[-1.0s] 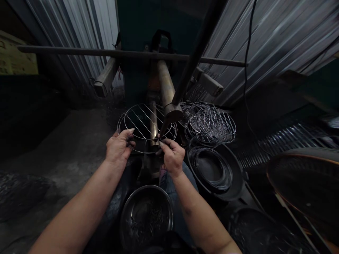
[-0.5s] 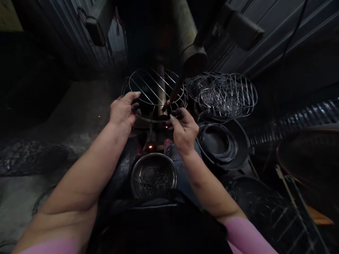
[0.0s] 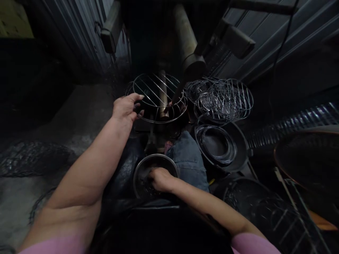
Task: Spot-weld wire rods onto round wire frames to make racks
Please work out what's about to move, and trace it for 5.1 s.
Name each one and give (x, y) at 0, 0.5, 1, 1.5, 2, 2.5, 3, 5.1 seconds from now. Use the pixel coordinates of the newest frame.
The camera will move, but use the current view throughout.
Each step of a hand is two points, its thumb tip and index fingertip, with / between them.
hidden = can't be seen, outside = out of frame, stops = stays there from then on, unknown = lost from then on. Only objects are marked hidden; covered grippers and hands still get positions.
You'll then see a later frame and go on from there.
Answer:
round wire rack: (157, 98) (162, 98) (164, 100) (160, 96) (162, 92) (162, 87) (162, 85) hidden
left hand: (141, 96)/(131, 95) (143, 105)/(134, 106) (145, 106)/(135, 105) (143, 105)/(133, 105) (146, 103)/(135, 103) (148, 100)/(137, 100) (147, 99)/(137, 99) unknown
right hand: (153, 184)/(149, 182) (187, 161)/(185, 163) (196, 168)/(191, 166) (209, 169)/(202, 171) (189, 140)/(184, 142) (169, 116)/(167, 115) (169, 115)/(168, 115) unknown

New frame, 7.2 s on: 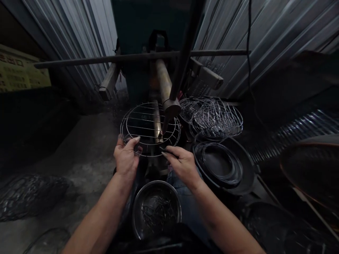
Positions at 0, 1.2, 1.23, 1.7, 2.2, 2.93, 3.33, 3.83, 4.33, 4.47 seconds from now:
short wire rod: (161, 148) (161, 139) (161, 139) (162, 139) hidden hidden hidden hidden hidden hidden
left hand: (140, 137)/(130, 136) (141, 131)/(132, 131) (141, 131)/(132, 131) (141, 129)/(130, 130) (138, 126)/(130, 124) (138, 127)/(128, 127) (137, 131)/(129, 130) (138, 131)/(128, 132) (141, 134)/(130, 131) (141, 134)/(131, 131)
right hand: (167, 153)/(163, 152) (163, 142)/(163, 142) (163, 142)/(163, 141) (164, 138)/(162, 139) (155, 214)/(153, 208) (172, 199)/(170, 199) (207, 196)/(205, 196) (198, 187)/(192, 189) (163, 146)/(161, 144) (164, 144)/(162, 143)

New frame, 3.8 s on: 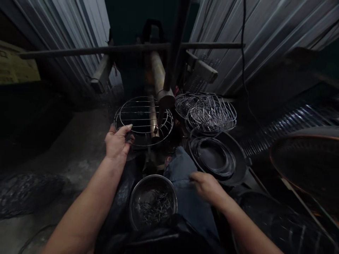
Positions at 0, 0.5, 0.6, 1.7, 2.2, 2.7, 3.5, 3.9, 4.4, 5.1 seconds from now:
short wire rod: hidden hidden hidden hidden hidden hidden hidden (157, 142) (157, 140) (157, 133)
left hand: (132, 125)/(122, 126) (135, 128)/(124, 126) (135, 128)/(125, 126) (136, 123)/(127, 124) (128, 115)/(122, 118) unknown
right hand: (193, 178)/(186, 180) (157, 140)/(155, 138) (158, 137)/(157, 136) (159, 137)/(158, 136) (161, 140)/(160, 138) (148, 211)/(146, 207) (164, 170)/(162, 170) (160, 143)/(158, 144) (158, 141)/(158, 141) (159, 135)/(159, 135)

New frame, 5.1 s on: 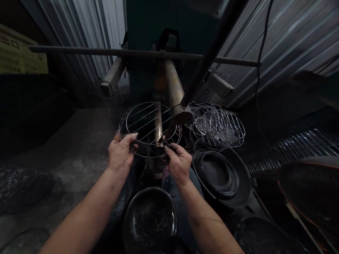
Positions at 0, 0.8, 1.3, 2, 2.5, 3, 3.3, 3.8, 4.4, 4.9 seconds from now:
round wire rack: (150, 128) (151, 130) (150, 130) (154, 126) (154, 126) (154, 128) (154, 128) (147, 135) (151, 136) (152, 138)
left hand: (138, 134)/(129, 133) (139, 133)/(127, 134) (141, 136)/(130, 136) (145, 131)/(134, 132) (145, 130)/(134, 132) unknown
right hand: (166, 147)/(165, 147) (170, 150)/(168, 150) (161, 149)/(159, 148) (163, 146)/(162, 146) (164, 144)/(162, 145) (160, 166)/(158, 163) (148, 236)/(145, 231) (161, 213)/(158, 211) (199, 198)/(193, 193) (192, 194)/(188, 191)

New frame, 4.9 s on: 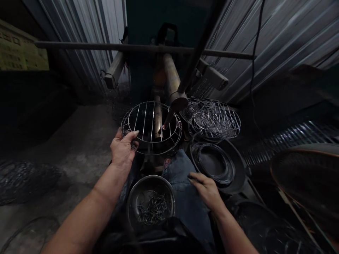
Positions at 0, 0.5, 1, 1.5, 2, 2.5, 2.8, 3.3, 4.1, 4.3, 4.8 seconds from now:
round wire rack: (151, 128) (149, 123) (147, 119) (147, 121) (148, 121) (150, 119) (150, 118) (150, 120) (152, 122) (151, 123) (149, 122)
left hand: (139, 132)/(128, 131) (138, 128)/(129, 127) (136, 124)/(127, 122) (137, 126)/(127, 124) (138, 125)/(128, 122) (138, 123)/(129, 121) (139, 121)/(129, 121) (139, 121)/(130, 120) (139, 121)/(129, 118) (139, 121)/(129, 119) (139, 126)/(129, 124)
right hand: (188, 178)/(185, 176) (166, 140)/(164, 139) (162, 135)/(161, 136) (163, 140)/(162, 139) (164, 139)/(163, 138) (164, 135)/(163, 136) (164, 132)/(163, 134) (163, 137)/(162, 137) (154, 209)/(149, 209) (155, 184)/(151, 185) (161, 139)/(158, 138)

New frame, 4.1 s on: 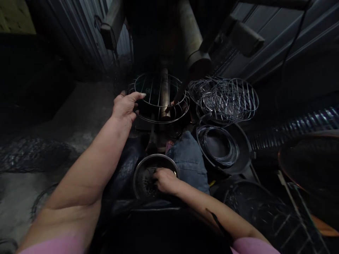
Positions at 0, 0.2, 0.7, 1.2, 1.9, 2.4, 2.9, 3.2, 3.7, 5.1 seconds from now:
left hand: (144, 95)/(132, 92) (144, 96)/(132, 93) (145, 101)/(133, 98) (145, 98)/(132, 95) (149, 96)/(137, 92) (149, 94)/(137, 93) (143, 86)/(133, 87) (141, 82)/(137, 83) (138, 90)/(130, 91) (136, 105)/(130, 105)
right hand: (157, 183)/(153, 183) (160, 162)/(156, 163) (169, 117)/(165, 116) (169, 116)/(165, 115) (172, 116)/(170, 116) (172, 112)/(170, 113) (168, 134)/(164, 132) (155, 189)/(154, 184) (161, 186)/(157, 182) (204, 168)/(201, 169)

